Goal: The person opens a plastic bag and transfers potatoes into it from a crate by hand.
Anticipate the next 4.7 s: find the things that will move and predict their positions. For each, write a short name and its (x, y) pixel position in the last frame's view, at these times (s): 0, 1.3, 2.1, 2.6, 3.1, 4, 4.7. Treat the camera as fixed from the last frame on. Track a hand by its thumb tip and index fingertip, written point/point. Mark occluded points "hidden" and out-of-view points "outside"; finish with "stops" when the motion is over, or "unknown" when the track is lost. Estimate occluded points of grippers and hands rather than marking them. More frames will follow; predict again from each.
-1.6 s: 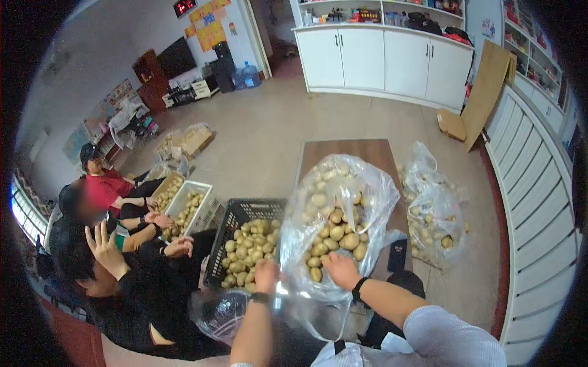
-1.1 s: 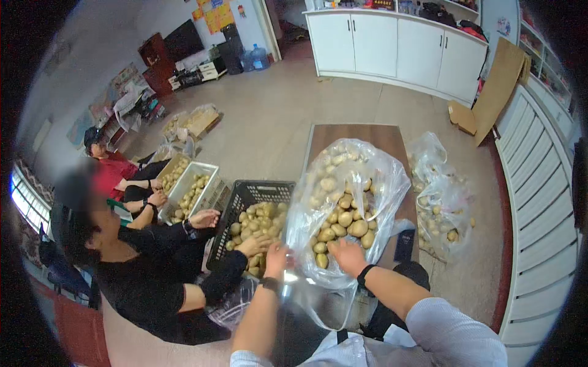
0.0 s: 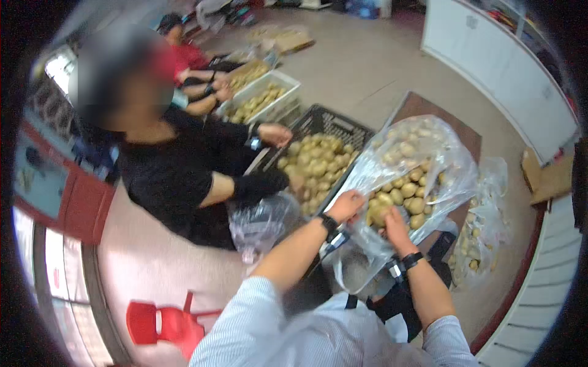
yellow potato: (379, 215) (330, 181) hidden hidden hidden hidden hidden
yellow potato: hidden hidden hidden (391, 220) (378, 217) (372, 220) hidden
left hand: (364, 199)/(363, 200) (324, 175)/(328, 177) (315, 180)/(317, 180) (343, 186)/(343, 187) (368, 201)/(367, 202) (377, 213)/(375, 215) (353, 190)/(352, 189)
right hand: (385, 213)/(383, 207) (394, 227)/(401, 220) (392, 234)/(395, 226) (394, 211)/(390, 216) (378, 217)/(375, 221) (378, 217)/(372, 213) (391, 218)/(397, 211)

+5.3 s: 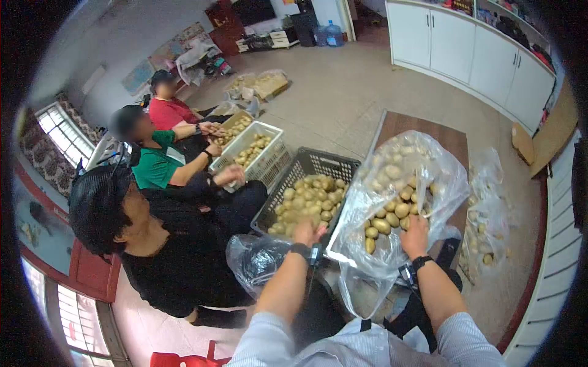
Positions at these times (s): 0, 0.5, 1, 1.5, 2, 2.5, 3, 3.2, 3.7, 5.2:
yellow potato: hidden hidden hidden (381, 243) (370, 249) (343, 224) (319, 221) (314, 222) (312, 223) hidden
left hand: (321, 226)/(313, 222) (317, 227)/(305, 232) (316, 217)/(316, 219) (364, 229)/(362, 229) (372, 238)/(375, 242) (338, 218)/(343, 218) (312, 216)/(319, 217) (312, 221)/(313, 218) (317, 225)/(309, 224) (313, 216)/(314, 217)
right hand: (407, 233)/(413, 217) (397, 245)/(397, 237) (387, 247)/(392, 236) (379, 238)/(380, 238) (378, 240)/(375, 241) (402, 240)/(410, 231) (405, 243)/(409, 236) (405, 243)/(411, 233) (408, 239)/(415, 230) (386, 240)/(387, 239)

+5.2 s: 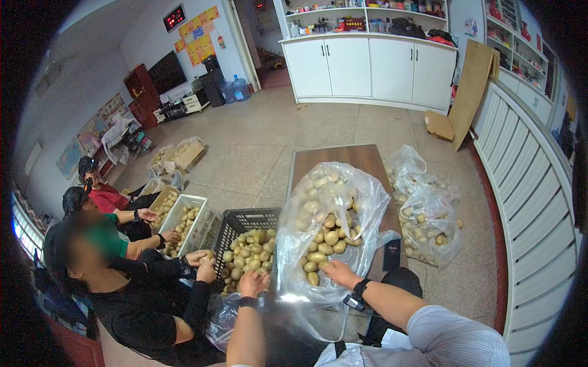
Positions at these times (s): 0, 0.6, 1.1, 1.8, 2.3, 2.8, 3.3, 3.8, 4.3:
yellow potato: (323, 266) (306, 271) (300, 273) (263, 269) (259, 271) hidden hidden hidden hidden
left hand: (252, 270)/(254, 271) (300, 270)/(302, 268) (298, 270)/(299, 268) (266, 270)/(261, 268) (254, 273)/(256, 271) (260, 274)/(259, 273) (260, 271)/(262, 269) (267, 269)/(269, 269) (265, 271)/(267, 272)
right hand: (324, 268)/(327, 266) (309, 264)/(306, 273) (314, 271)/(314, 273) (323, 280)/(322, 276) (323, 282)/(320, 275) (316, 282)/(307, 270) (308, 283)/(300, 272) (307, 282)/(307, 278) (316, 280)/(309, 275)

